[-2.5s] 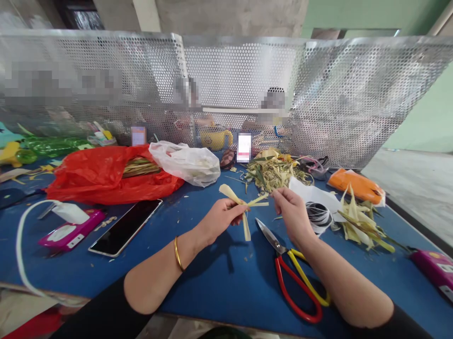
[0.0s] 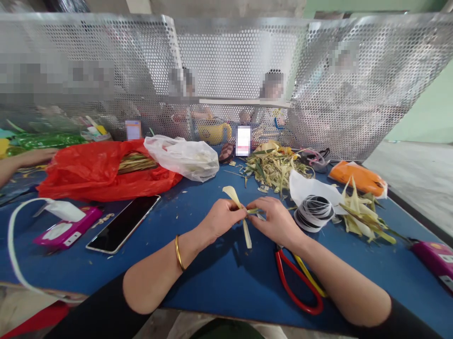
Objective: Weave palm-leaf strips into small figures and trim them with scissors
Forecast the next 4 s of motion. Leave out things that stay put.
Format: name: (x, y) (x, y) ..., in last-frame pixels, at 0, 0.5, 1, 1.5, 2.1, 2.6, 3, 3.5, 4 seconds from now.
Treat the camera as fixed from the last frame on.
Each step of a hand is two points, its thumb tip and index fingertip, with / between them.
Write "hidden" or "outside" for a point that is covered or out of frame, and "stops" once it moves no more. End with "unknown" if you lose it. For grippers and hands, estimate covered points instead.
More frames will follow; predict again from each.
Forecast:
small woven palm-leaf figure: (243, 211) (244, 212) (239, 204) (236, 201) (231, 195) (231, 193) (230, 185) (232, 187) (235, 190)
scissors with red and yellow handles: (286, 258) (286, 258) (286, 258) (283, 251) (272, 208) (278, 204) (273, 208) (270, 215) (270, 214)
left hand: (247, 212)/(245, 220) (249, 214)/(246, 222) (244, 205)/(244, 212) (241, 200)/(242, 209) (235, 196)/(233, 203) (234, 191)/(235, 198) (233, 183)/(237, 189) (234, 184)/(238, 191) (238, 187)/(239, 197)
right hand: (251, 215)/(246, 213) (254, 212)/(254, 217) (264, 205)/(260, 195) (307, 276)/(289, 242) (264, 226)/(260, 203) (278, 211)/(263, 207) (269, 215)/(262, 219) (264, 222)/(261, 227) (262, 221)/(262, 227)

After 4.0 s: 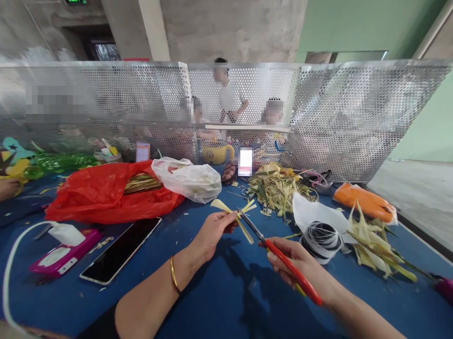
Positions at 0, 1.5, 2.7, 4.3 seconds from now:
small woven palm-leaf figure: (237, 215) (238, 216) (240, 233) (238, 237)
left hand: (240, 212)/(241, 222) (241, 214)/(243, 220) (246, 229)/(248, 232) (244, 233)/(245, 240)
right hand: (264, 252)/(264, 258) (260, 251)/(261, 253) (267, 261)/(264, 262) unknown

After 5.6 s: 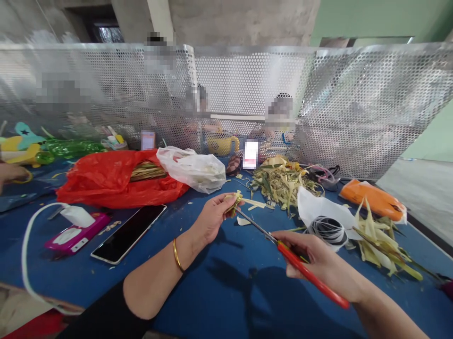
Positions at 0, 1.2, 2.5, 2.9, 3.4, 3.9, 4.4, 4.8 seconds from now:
small woven palm-leaf figure: (236, 202) (236, 201) (242, 206) (243, 215) (242, 220) (242, 218) (242, 219) (247, 203)
scissors with red and yellow handles: (282, 248) (284, 238) (283, 235) (284, 239) (282, 241) (280, 243) (280, 241) (277, 235)
left hand: (239, 198)/(239, 197) (239, 197)/(239, 197) (243, 202)/(244, 209) (245, 209)/(247, 215) (245, 211)/(250, 214) (245, 211)/(249, 215) (245, 209)/(248, 215) (244, 206)/(245, 203)
right hand: (278, 268)/(267, 240) (278, 248)/(273, 237) (275, 247)/(274, 223) (278, 254)/(271, 231) (277, 255)/(269, 234) (274, 254)/(269, 245) (273, 247)/(269, 235) (277, 239)/(275, 228)

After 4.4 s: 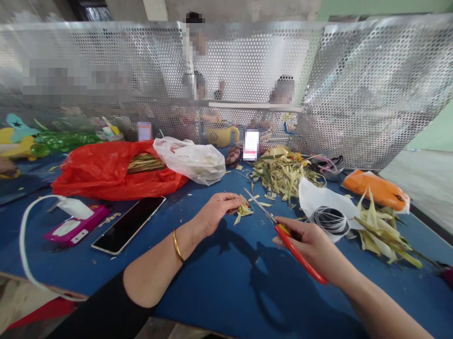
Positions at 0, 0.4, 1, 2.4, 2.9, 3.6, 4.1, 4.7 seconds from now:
small woven palm-leaf figure: (243, 210) (248, 194) (248, 191) hidden hidden hidden hidden hidden
scissors with red and yellow handles: (281, 232) (278, 226) (271, 236) (268, 238) (275, 243) (337, 200) (365, 197) (327, 209)
left hand: (246, 200)/(248, 206) (244, 197)/(245, 194) (246, 199)/(245, 195) (280, 169)/(277, 164) (238, 191)/(240, 191) (280, 173)/(270, 169) (285, 204)/(292, 198) (280, 210)/(286, 211)
right hand: (274, 238)/(270, 226) (278, 230)/(276, 219) (276, 240)/(269, 227) (277, 246)/(271, 237) (281, 250)/(276, 241) (342, 203)/(318, 189) (381, 207)/(345, 188) (334, 212)/(306, 202)

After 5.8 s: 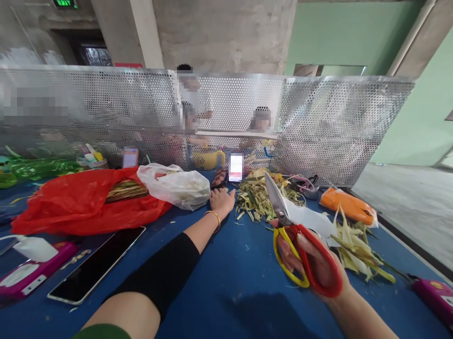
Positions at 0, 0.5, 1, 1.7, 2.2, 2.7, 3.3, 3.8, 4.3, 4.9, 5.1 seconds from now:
scissors with red and yellow handles: (291, 232) (287, 232) (283, 234) (291, 252) (254, 264) (250, 261) (236, 272) (243, 267) stops
right hand: (295, 236)/(275, 224) (289, 239)/(271, 227) (287, 238)/(270, 228) (285, 233)/(270, 228) (263, 255)/(262, 243) (258, 253)/(261, 249) (254, 254)/(256, 249) (251, 259)/(252, 258) stops

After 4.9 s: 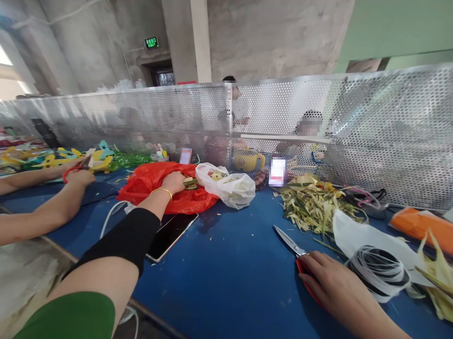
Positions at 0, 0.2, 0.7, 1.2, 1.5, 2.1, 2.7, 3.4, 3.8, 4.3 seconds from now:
broad tapered pale leaf: (188, 181) (192, 182) (181, 153) (265, 221) (284, 228) (297, 241) (278, 222) (281, 220) (280, 220) (292, 228)
left hand: (189, 185)/(185, 186) (192, 187)/(190, 187) (190, 153)/(187, 159) (246, 178)/(257, 196) (264, 206)/(266, 224) (300, 256)/(297, 256) (281, 232)/(283, 235) (287, 233)/(280, 232) (279, 225)/(279, 231) (286, 235)/(287, 241)
right hand: (301, 270)/(301, 269) (302, 271)/(301, 269) (303, 270)/(301, 269) (306, 265)/(298, 257) (296, 235)/(294, 235) (308, 220)/(305, 228) (284, 240)/(287, 248) (292, 232)/(294, 241) (288, 237)/(290, 239) (295, 237)/(294, 238)

